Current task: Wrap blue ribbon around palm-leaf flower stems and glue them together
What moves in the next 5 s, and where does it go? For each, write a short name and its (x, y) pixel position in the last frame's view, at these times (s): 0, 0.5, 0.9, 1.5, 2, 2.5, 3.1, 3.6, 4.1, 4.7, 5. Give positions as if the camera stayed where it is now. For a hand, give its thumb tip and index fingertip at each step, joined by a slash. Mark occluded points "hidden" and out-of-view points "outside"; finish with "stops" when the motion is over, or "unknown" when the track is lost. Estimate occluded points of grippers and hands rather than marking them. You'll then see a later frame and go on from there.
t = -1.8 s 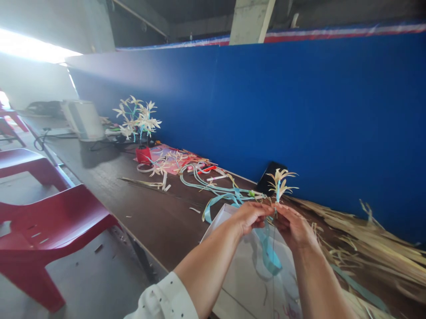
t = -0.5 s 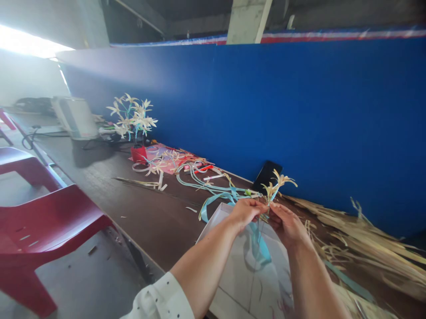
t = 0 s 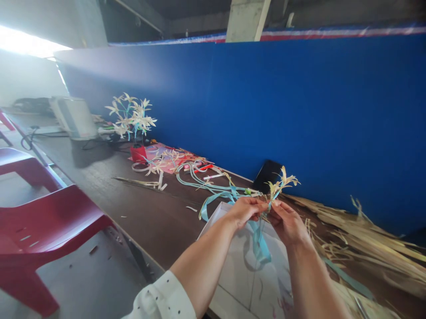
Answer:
light blue ribbon: (260, 240) (259, 240) (260, 240) (259, 239) (259, 239) (259, 238) (259, 237) (258, 237) (254, 236) stops

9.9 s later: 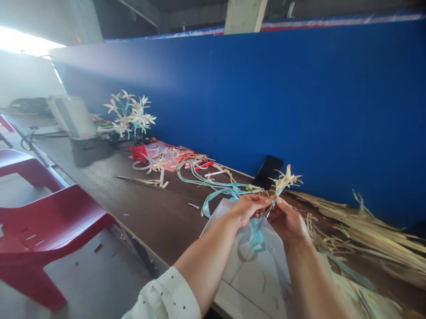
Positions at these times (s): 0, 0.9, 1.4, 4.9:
palm-leaf flower stem: (278, 190) (276, 189) (277, 189) (297, 192)
light blue ribbon: (256, 235) (257, 234) (257, 237) (263, 199)
left hand: (274, 201)/(270, 205) (273, 202)/(270, 204) (273, 200)/(270, 204) (251, 188)/(256, 180)
right hand: (277, 199)/(273, 198) (276, 198)/(271, 196) (275, 199)/(271, 197) (285, 198)/(291, 205)

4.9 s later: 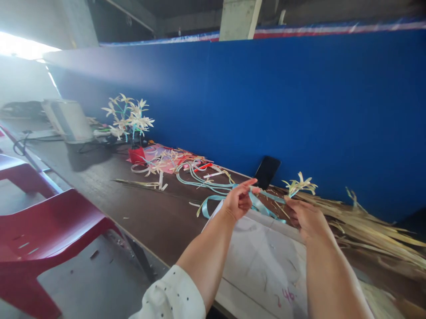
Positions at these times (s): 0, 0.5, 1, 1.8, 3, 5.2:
palm-leaf flower stem: (294, 191) (299, 191) (278, 192) (275, 193) stops
light blue ribbon: (261, 198) (264, 206) (243, 192) (242, 191) (243, 191) (247, 193)
left hand: (250, 188)/(254, 180) (249, 185)/(246, 180) (273, 208)/(268, 204) (269, 202)/(266, 204) stops
right hand: (283, 196)/(288, 203) (287, 196)/(295, 202) (270, 199)/(270, 200) (269, 201)/(268, 200) (272, 200)/(268, 198) unknown

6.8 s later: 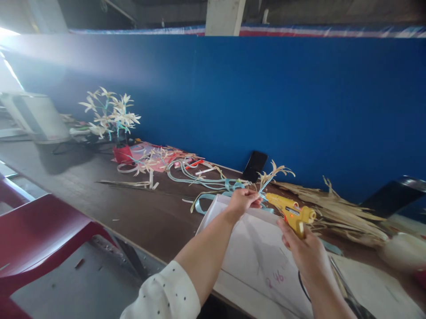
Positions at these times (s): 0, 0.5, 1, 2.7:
right hand: (279, 221)/(286, 234) (279, 222)/(286, 235) (279, 221)/(285, 235) (307, 211)/(304, 206)

